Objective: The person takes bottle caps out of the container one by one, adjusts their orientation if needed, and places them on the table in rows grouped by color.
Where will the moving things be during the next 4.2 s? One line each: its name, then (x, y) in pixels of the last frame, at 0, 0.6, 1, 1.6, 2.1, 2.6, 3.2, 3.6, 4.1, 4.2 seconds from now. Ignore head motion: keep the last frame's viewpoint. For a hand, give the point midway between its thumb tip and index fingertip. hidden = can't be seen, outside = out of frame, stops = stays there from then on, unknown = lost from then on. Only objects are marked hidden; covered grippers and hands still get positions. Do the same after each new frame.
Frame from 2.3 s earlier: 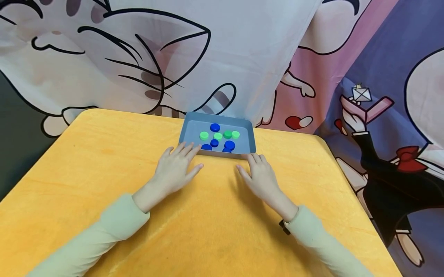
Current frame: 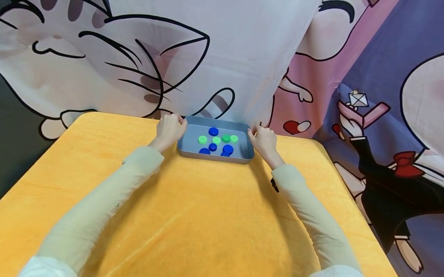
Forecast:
gray-blue plastic tray: (216, 141) (216, 141) (216, 141) (216, 139) (215, 140) (216, 140) (214, 144) (214, 148) (213, 153) (213, 155)
left hand: (180, 123) (178, 127) (181, 130) (180, 133) (181, 131) (181, 132) (178, 137) (177, 141) (175, 145) (175, 146)
right hand: (251, 133) (253, 135) (252, 139) (252, 141) (251, 143) (250, 143) (250, 147) (251, 150) (251, 155) (250, 156)

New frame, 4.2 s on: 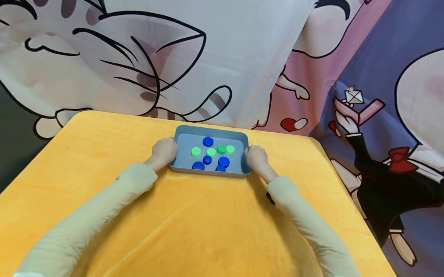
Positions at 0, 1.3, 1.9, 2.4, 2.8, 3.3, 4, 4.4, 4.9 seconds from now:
right hand: (248, 154) (248, 157) (249, 157) (248, 159) (250, 151) (239, 144) (230, 145) (228, 146) (227, 148)

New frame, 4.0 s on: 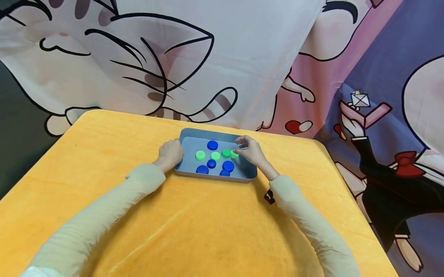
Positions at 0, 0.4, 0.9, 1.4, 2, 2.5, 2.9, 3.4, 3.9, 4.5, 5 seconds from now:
light green bottle cap: (234, 155) (234, 155) (234, 155) (235, 153) (235, 153) (235, 153) (235, 152) (235, 151) (230, 152) (217, 158) (204, 165)
right hand: (235, 146) (233, 147) (232, 149) (232, 151) (232, 152) (232, 152) (232, 152) (232, 150) (227, 151) (213, 157) (199, 165)

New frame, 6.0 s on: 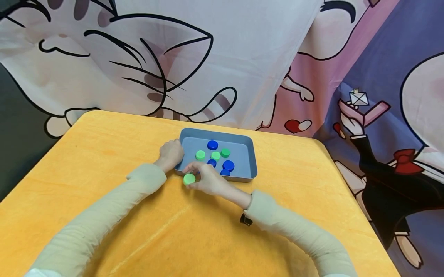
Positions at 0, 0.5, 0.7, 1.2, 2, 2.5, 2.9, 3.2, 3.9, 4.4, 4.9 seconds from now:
light green bottle cap: (189, 179) (186, 185) (186, 187) (185, 191) stops
right hand: (183, 181) (181, 187) (180, 189) (179, 193) (179, 196) (178, 196) (177, 193) (179, 185) (188, 163) (196, 148) (204, 136)

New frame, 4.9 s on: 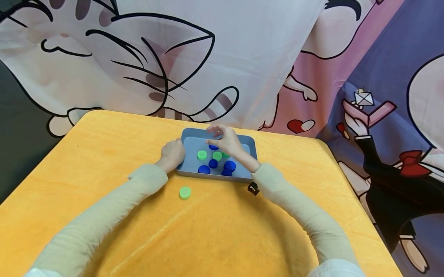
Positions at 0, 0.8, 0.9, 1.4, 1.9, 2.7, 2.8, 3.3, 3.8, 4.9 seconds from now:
right hand: (205, 136) (210, 132) (211, 133) (212, 138) (211, 141) stops

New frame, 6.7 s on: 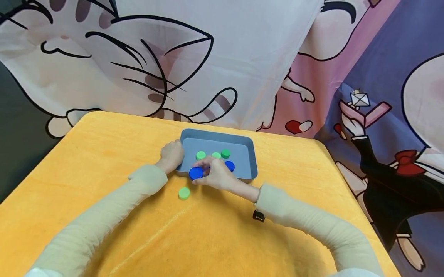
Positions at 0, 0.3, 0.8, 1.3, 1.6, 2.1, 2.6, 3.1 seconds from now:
large blue bottle cap: (196, 173) (191, 180) (185, 196) (182, 209) (181, 210) stops
right hand: (191, 176) (186, 184) (180, 200) (177, 213) (176, 215) stops

